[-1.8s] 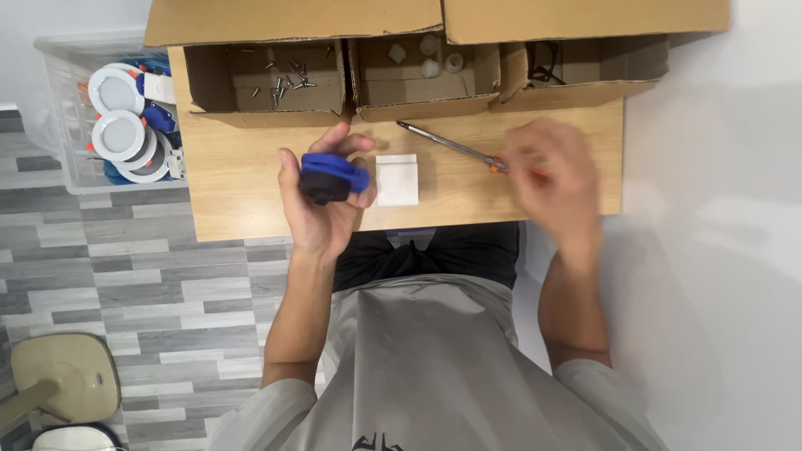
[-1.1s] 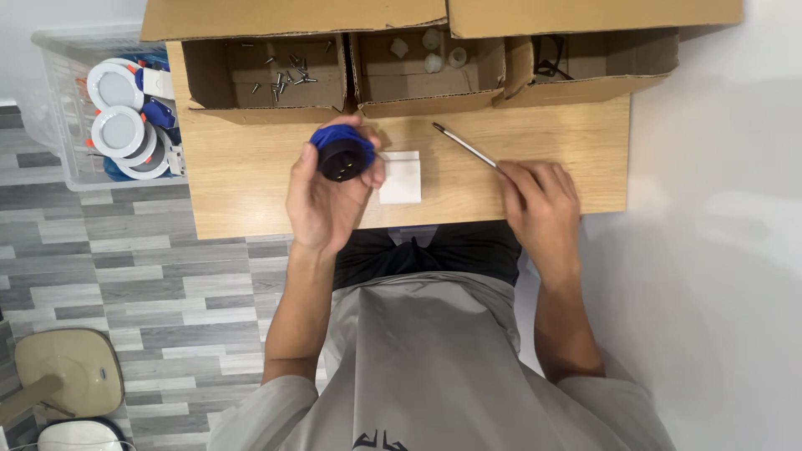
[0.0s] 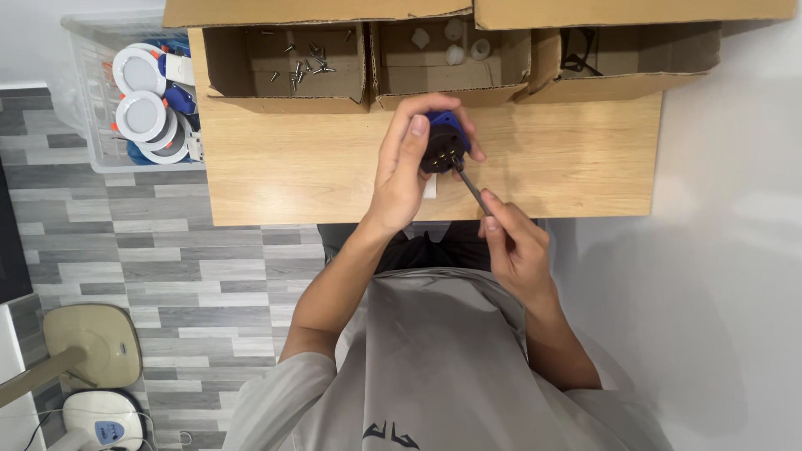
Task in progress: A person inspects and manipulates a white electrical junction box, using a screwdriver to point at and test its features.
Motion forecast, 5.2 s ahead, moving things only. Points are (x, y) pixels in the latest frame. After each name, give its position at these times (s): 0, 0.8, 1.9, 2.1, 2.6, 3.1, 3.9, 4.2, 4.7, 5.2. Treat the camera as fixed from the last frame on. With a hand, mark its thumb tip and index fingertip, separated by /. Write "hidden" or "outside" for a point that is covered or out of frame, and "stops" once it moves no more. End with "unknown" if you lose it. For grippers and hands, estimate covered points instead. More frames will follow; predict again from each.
blue and black socket with flip lid: (442, 143) (447, 178) (431, 159) (431, 160) (430, 157) (419, 152) (414, 162) (401, 170) outside outside
orange-handled screwdriver: (485, 209) (459, 243) (473, 210) (466, 223) (470, 218) (466, 217) (451, 225) (460, 228) (739, 129) outside
left hand: (415, 122)/(456, 104) (420, 146)/(472, 169) (390, 135)/(448, 136) (389, 138)/(450, 142) (387, 135)/(446, 138) (370, 133)/(429, 132) (363, 150)/(427, 145) (340, 161)/(407, 148) outside unknown
right hand: (492, 218)/(484, 190) (471, 250)/(456, 227) (484, 221)/(472, 196) (474, 233)/(461, 208) (476, 229)/(465, 200) (477, 233)/(464, 209) (458, 235)/(444, 213) (469, 234)/(460, 211) (748, 136)/(688, 120) outside

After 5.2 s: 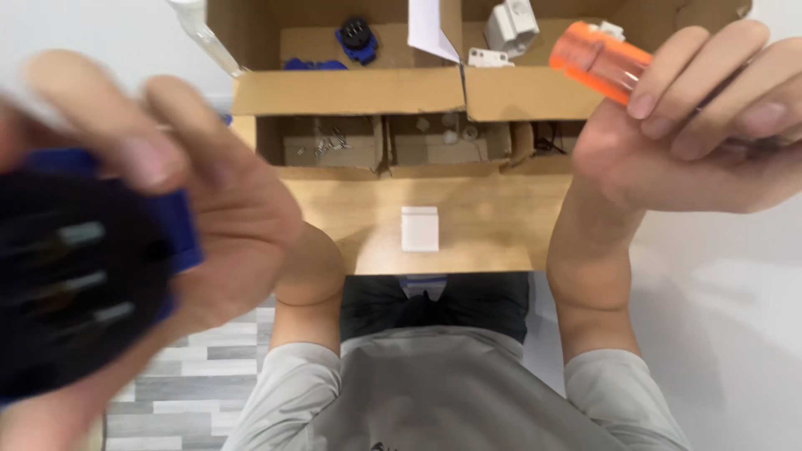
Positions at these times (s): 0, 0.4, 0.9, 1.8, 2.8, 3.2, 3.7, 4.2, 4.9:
blue and black socket with flip lid: (81, 273) (300, 13) outside (481, 30) (473, 40) (475, 39) (477, 37) (475, 38) (486, 53)
orange-handled screwdriver: (664, 94) (663, 49) (655, 93) (550, 134) (539, 149) (537, 147) (535, 142) (534, 143) (664, 74)
left hand: (19, 251)/(50, 196) (293, 47)/outside outside outside outside outside outside outside outside/(520, 24)
right hand: outside/(730, 144) (748, 41)/(702, 58) outside (462, 82)/outside (464, 93)/(507, 10) (466, 85)/(505, 5) (463, 68)/(503, 1) (462, 74)/(503, 5) (599, 57)/(546, 13)

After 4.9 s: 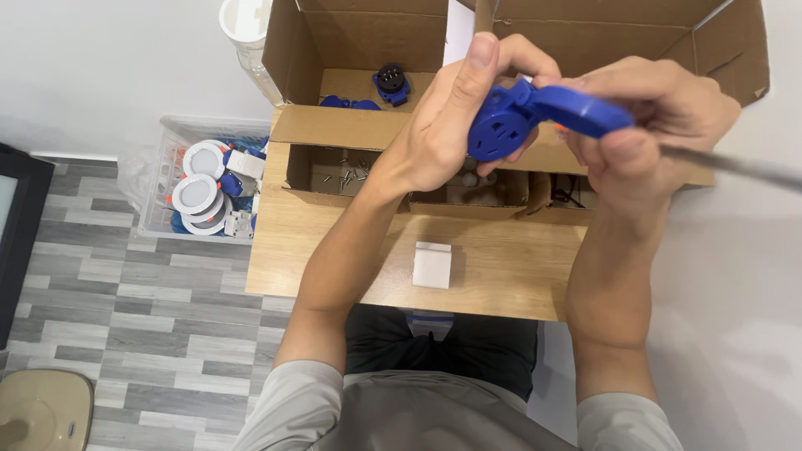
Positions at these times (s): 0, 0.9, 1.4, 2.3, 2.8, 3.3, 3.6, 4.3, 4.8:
blue and black socket with flip lid: (516, 119) (511, 117) (503, 134) (505, 109) (529, 114) (536, 105) (534, 109) (549, 97) (537, 100)
orange-handled screwdriver: (683, 154) (686, 139) (609, 214) (570, 215) (634, 219) (635, 225) (639, 231) (642, 206) (645, 219)
left hand: (484, 44)/(550, 97) (472, 44)/(558, 49) (470, 51)/(549, 29) (490, 102)/(537, 30) (564, 165)/(546, 68) (542, 147)/(539, 52) (538, 144)/(539, 64) (546, 148)/(538, 34) (534, 139)/(542, 48)
right hand: (621, 134)/(573, 88) (636, 135)/(583, 91) (482, 183)/(562, 89) (490, 154)/(549, 89) (583, 143)/(596, 70) (586, 104)/(592, 90) (576, 120)/(620, 64) (583, 123)/(615, 60) (578, 124)/(608, 76)

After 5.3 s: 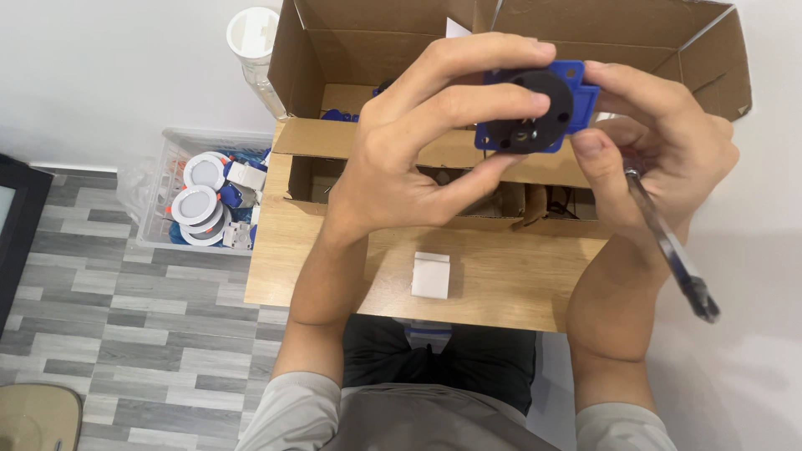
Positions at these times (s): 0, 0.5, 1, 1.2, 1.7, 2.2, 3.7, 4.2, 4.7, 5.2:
blue and black socket with flip lid: (535, 109) (535, 110) (539, 126) (539, 130) (530, 136) (526, 137) hidden hidden hidden hidden
orange-handled screwdriver: (652, 215) (655, 219) (677, 246) (682, 249) (669, 249) (661, 245) (482, 255) (592, 243) (592, 243) (591, 224)
white junction box: (431, 274) (431, 274) (431, 274) (431, 274) (431, 274) (431, 274) (446, 234) (546, 157) (561, 152) (583, 133)
left hand: (515, 129)/(539, 103) (496, 129)/(548, 88) (544, 161)/(543, 75) (546, 175)/(541, 76) (543, 189)/(534, 78) (551, 185)/(534, 88) (442, 58)/(435, 26) (537, 194)/(557, 81) (559, 226)/(565, 77) (568, 219)/(564, 86)
right hand: (584, 121)/(601, 70) (579, 119)/(605, 82) (594, 136)/(608, 84) (596, 144)/(607, 89) (588, 164)/(593, 108) (577, 144)/(591, 91) (471, 269)/(441, 218) (538, 188)/(604, 124) (539, 184)/(621, 111) (549, 199)/(655, 76)

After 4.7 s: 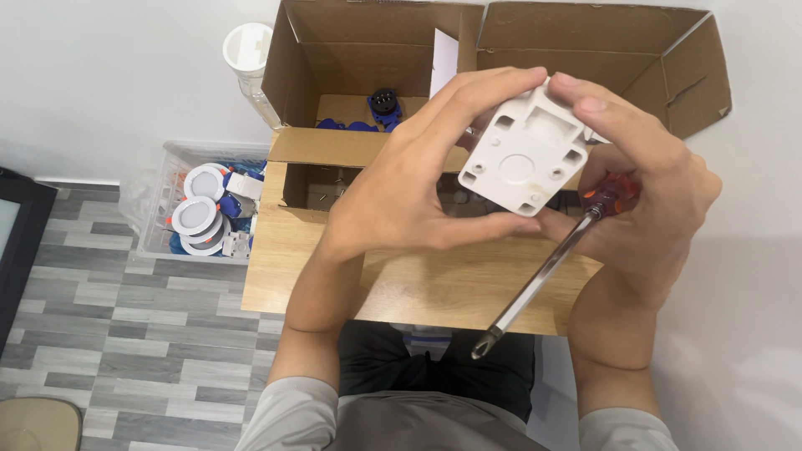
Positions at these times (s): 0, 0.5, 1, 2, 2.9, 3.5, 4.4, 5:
orange-handled screwdriver: (570, 241) (567, 222) (554, 207) (547, 199) (554, 218) (552, 223) (561, 224) (561, 225)
white junction box: (526, 150) (540, 130) (553, 118) (539, 109) (547, 120) (543, 121) (557, 125) (557, 128)
left hand: (538, 224)/(535, 81) (546, 217)/(532, 89) (538, 193)/(513, 69) (523, 166)/(504, 86) (515, 167)/(516, 119) (522, 168)/(510, 104) (514, 175)/(518, 189) (512, 174)/(505, 198)
right hand: (519, 185)/(592, 112) (526, 199)/(620, 79) (528, 164)/(627, 70) (519, 148)/(610, 73) (537, 179)/(627, 119) (527, 160)/(625, 120) (523, 193)/(638, 120) (520, 201)/(634, 120)

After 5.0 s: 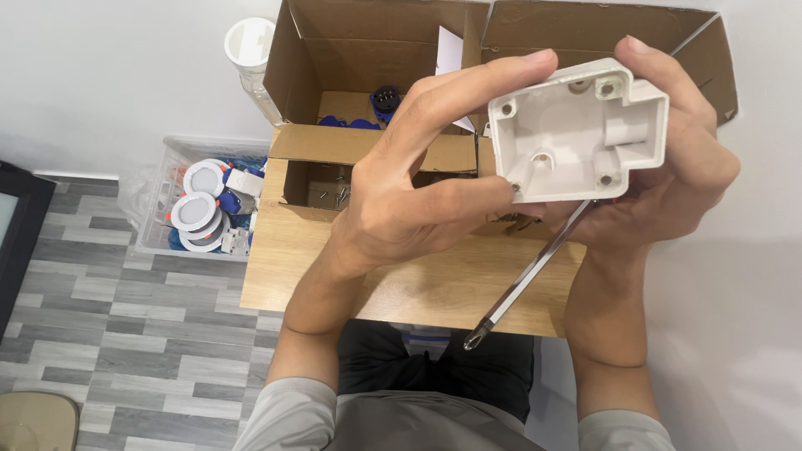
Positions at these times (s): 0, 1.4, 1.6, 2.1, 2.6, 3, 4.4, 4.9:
orange-handled screwdriver: (568, 228) (565, 225) (565, 225) (568, 220) (569, 223) (690, 197) (498, 222) (490, 274)
white junction box: (575, 132) (574, 128) (573, 127) (561, 119) (533, 95) (534, 89) (459, 142) hidden
left hand: (520, 176)/(512, 201) (514, 164)/(513, 195) (506, 158)/(503, 190) (510, 163)/(516, 132) (503, 127)/(519, 59) (495, 117)/(535, 72) (184, 174)/(162, 171) (233, 247)/(226, 232)
right hand: (526, 203)/(645, 122) (526, 184)/(644, 117) (518, 185)/(638, 117) (517, 158)/(640, 116) (557, 140)/(604, 110) (662, 91)/(711, 141) (500, 239)/(502, 212) (498, 277)/(488, 269)

